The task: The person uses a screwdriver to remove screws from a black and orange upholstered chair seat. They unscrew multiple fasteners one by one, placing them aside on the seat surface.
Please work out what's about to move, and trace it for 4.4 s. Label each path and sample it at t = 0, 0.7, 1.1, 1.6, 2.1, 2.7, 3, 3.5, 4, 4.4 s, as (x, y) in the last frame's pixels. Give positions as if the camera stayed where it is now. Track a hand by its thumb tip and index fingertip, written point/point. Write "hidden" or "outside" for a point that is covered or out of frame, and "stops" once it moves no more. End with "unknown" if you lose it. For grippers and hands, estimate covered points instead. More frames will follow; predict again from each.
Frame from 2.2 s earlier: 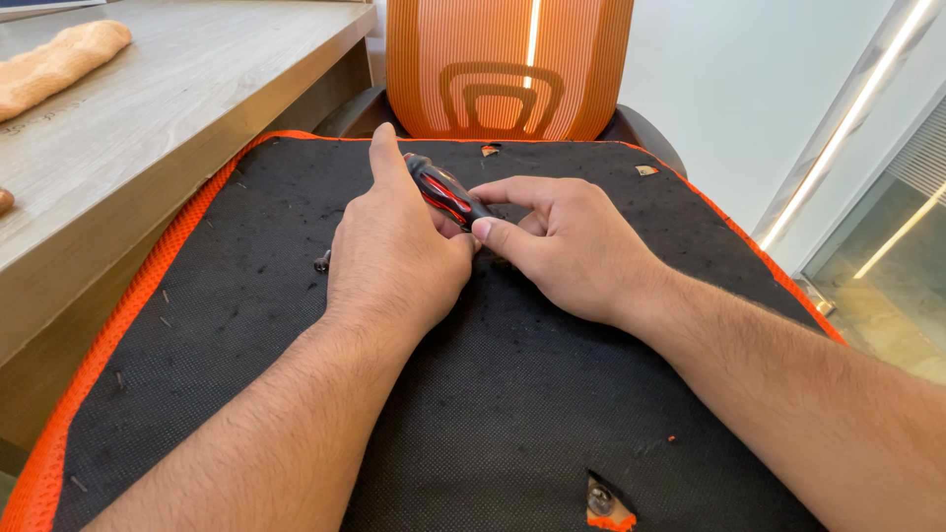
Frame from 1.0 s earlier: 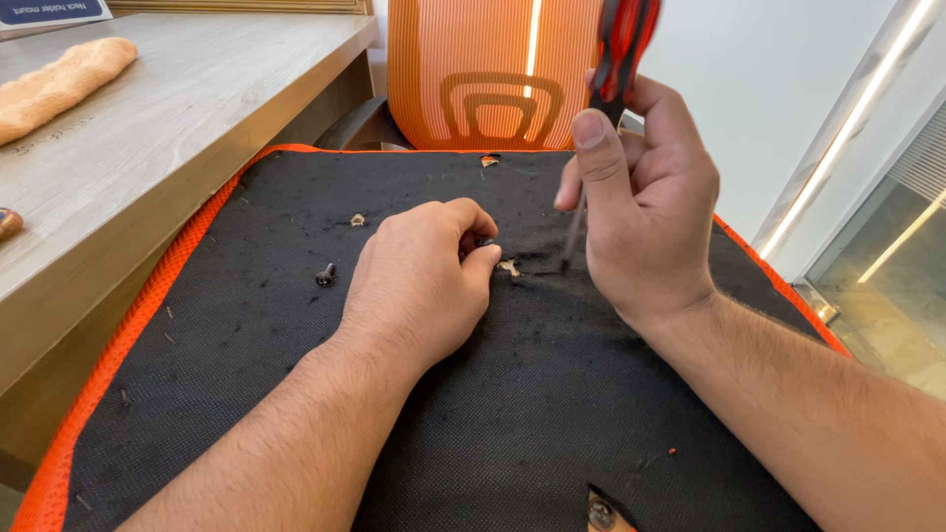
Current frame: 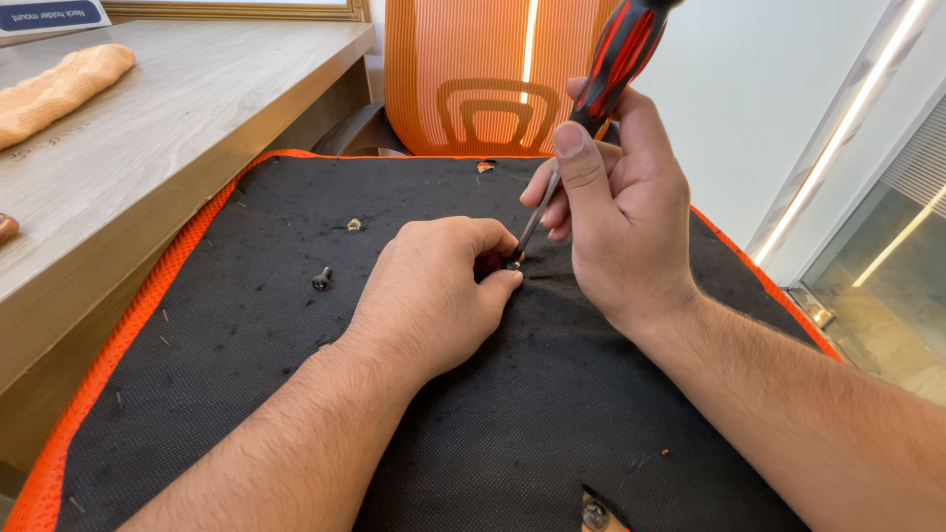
red and black screwdriver: (588, 118) (541, 130) (537, 131) (548, 129) (548, 124) (556, 127) (558, 130) (583, 130) (606, 152) (595, 153)
small dark metal screw: (513, 266) (516, 265) (516, 264) (512, 263) (509, 262) (508, 264) (510, 266) (499, 249) (487, 243) (488, 239)
left hand: (514, 279)/(514, 252) (518, 277)/(513, 256) (515, 277)/(511, 255) (516, 275)/(511, 252) (512, 276)/(505, 258) (514, 276)/(505, 251) (509, 278)/(508, 248) (499, 258)/(498, 240) (485, 250)/(488, 237) (486, 245)/(486, 235)
right hand: (568, 133)/(565, 95) (506, 183)/(519, 196) (503, 190)/(515, 199) (514, 183)/(520, 196) (511, 177)/(500, 197) (519, 174)/(516, 199) (524, 168)/(521, 185) (540, 155)/(532, 154) (562, 161)/(564, 150) (556, 167)/(557, 153)

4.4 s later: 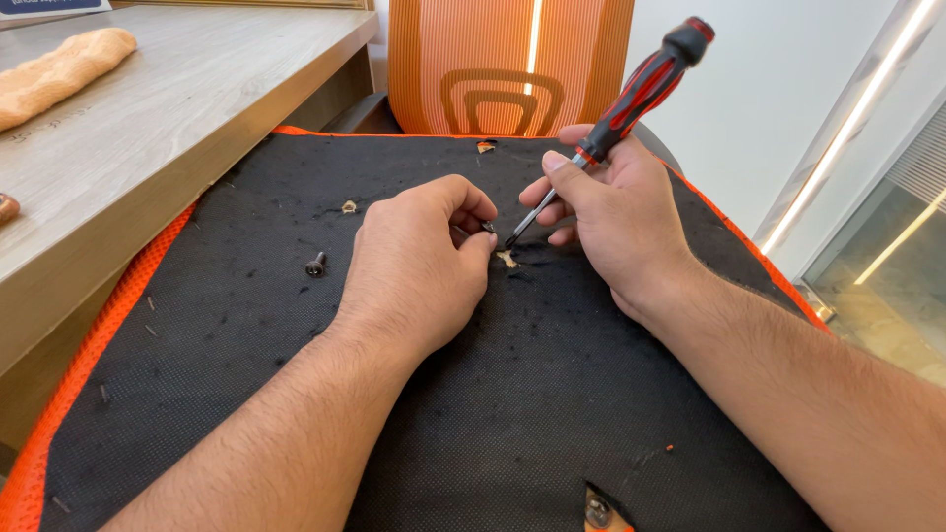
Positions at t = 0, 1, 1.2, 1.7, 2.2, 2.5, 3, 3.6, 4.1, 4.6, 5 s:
red and black screwdriver: (600, 140) (597, 140) (603, 137) (592, 143) (588, 140) (587, 138) (591, 139) (621, 125) (612, 129) (642, 113) (625, 111)
small dark metal screw: (489, 228) (488, 230) (485, 229) (483, 229) (480, 238) (480, 240) (486, 235) (488, 230) (489, 231) (498, 239) (500, 247)
left hand: (487, 233)/(487, 223) (488, 240)/(485, 224) (485, 237)/(480, 223) (484, 235)/(481, 225) (474, 247)/(482, 229) (474, 247)/(485, 231) (479, 240)/(488, 225) (478, 240)/(466, 187) (489, 239)/(484, 227) (498, 249)/(497, 230) (499, 257)/(499, 240)
right hand: (560, 154)/(562, 140) (568, 142)/(556, 138) (569, 137)/(570, 141) (579, 128)/(560, 139) (566, 128)/(553, 143) (566, 130)/(550, 141) (578, 125)/(557, 138) (607, 103)/(595, 116) (585, 119)/(582, 134) (635, 80)/(610, 105) (611, 82)/(588, 107)

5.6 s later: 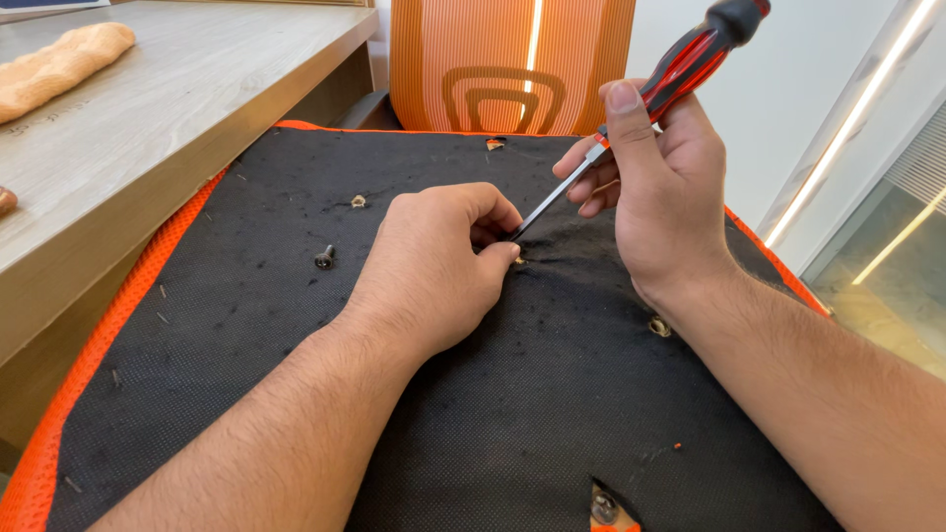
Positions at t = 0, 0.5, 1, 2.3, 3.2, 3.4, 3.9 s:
left hand: (514, 251)/(513, 237) (511, 248)/(511, 225) (513, 248)/(513, 222) (507, 243)/(488, 212) (518, 259)/(501, 232) stops
right hand: (624, 86)/(601, 108) (629, 88)/(605, 97) (614, 86)/(595, 95) (612, 83)/(599, 92) (609, 95)/(596, 85) stops

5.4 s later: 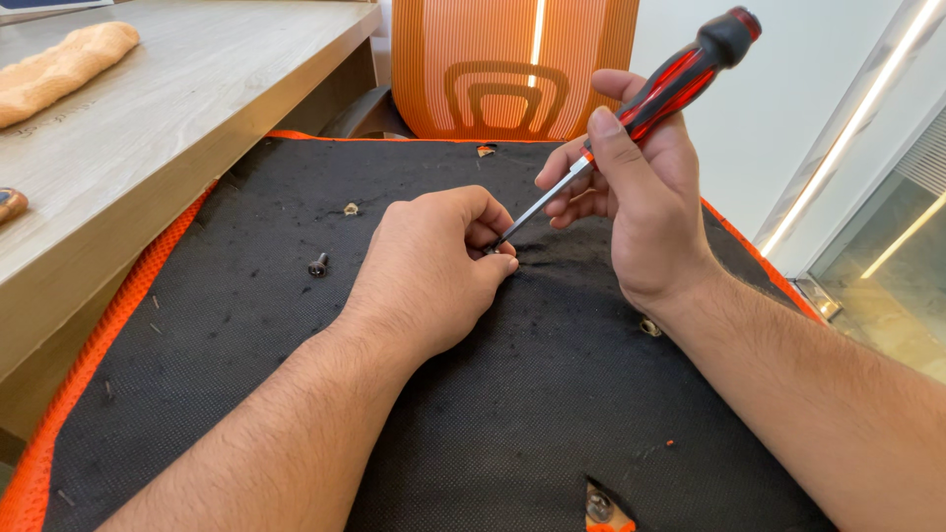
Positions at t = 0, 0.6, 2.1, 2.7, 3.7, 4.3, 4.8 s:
red and black screwdriver: (624, 129) (595, 118) (585, 113) (555, 114) (581, 118) (578, 122) (590, 111)
right hand: (613, 112)/(594, 81) (563, 126)/(585, 79) (571, 113)/(567, 121) (516, 163)/(513, 174) (535, 151)/(520, 173) (536, 164)/(524, 161) (543, 148)/(529, 162)

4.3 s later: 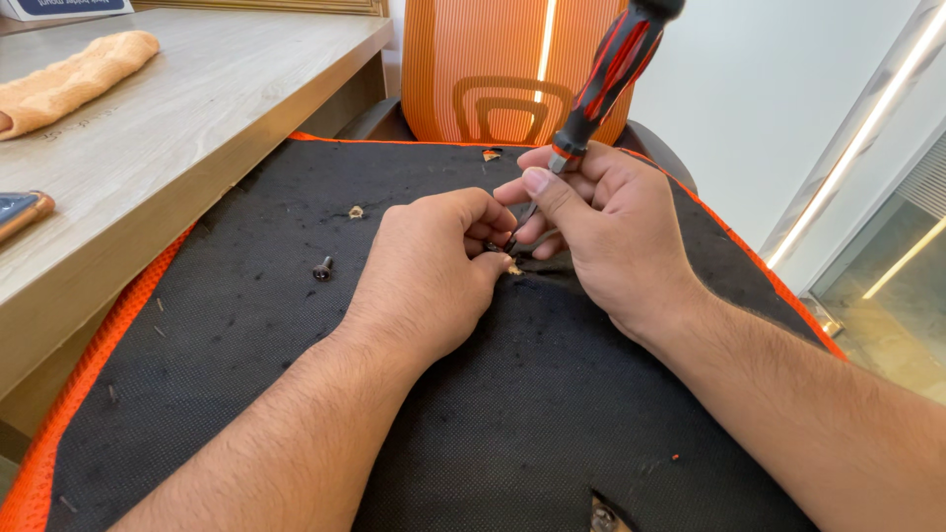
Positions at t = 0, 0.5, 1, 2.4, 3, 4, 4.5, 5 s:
right hand: (536, 171)/(524, 168) (543, 155)/(529, 169) (538, 158)/(527, 172) (534, 154)/(523, 173) (529, 159)/(520, 171) (521, 169)/(517, 186) (522, 178)/(512, 175) (517, 172)/(509, 192)

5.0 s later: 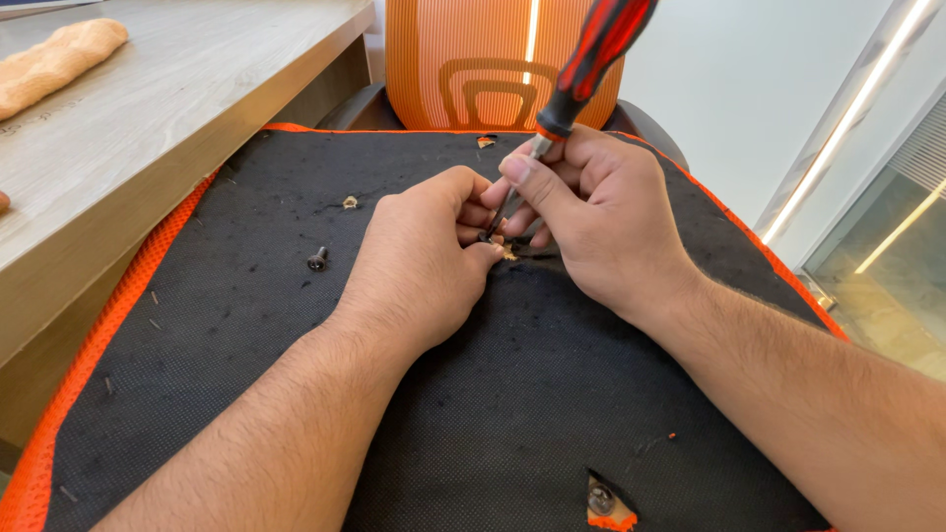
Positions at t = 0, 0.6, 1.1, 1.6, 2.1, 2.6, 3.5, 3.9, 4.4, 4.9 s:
red and black screwdriver: (560, 114) (585, 119) (628, 126) (642, 134) (618, 140) (601, 144) (598, 144) (592, 138) (564, 141) (600, 23)
small dark metal screw: (485, 238) (485, 238) (471, 218) (397, 190) (326, 164) (322, 191) (344, 189) (347, 189) (357, 193) hidden
left hand: (500, 248)/(500, 208) (494, 246)/(495, 208) (481, 224)/(481, 208) (418, 167)/(411, 165) (335, 174)/(321, 162) (331, 205)/(325, 187) (356, 200)/(337, 190) (353, 203)/(343, 191) (361, 203)/(348, 196) (384, 205)/(371, 212)
right hand: (515, 160)/(507, 180) (520, 156)/(522, 180) (569, 130)/(569, 116) (607, 123)/(592, 139) (609, 108)/(590, 128) (609, 106)/(582, 135) (606, 108)/(576, 138) (611, 97)/(574, 127) (577, 106)/(565, 131) outside/(607, 21)

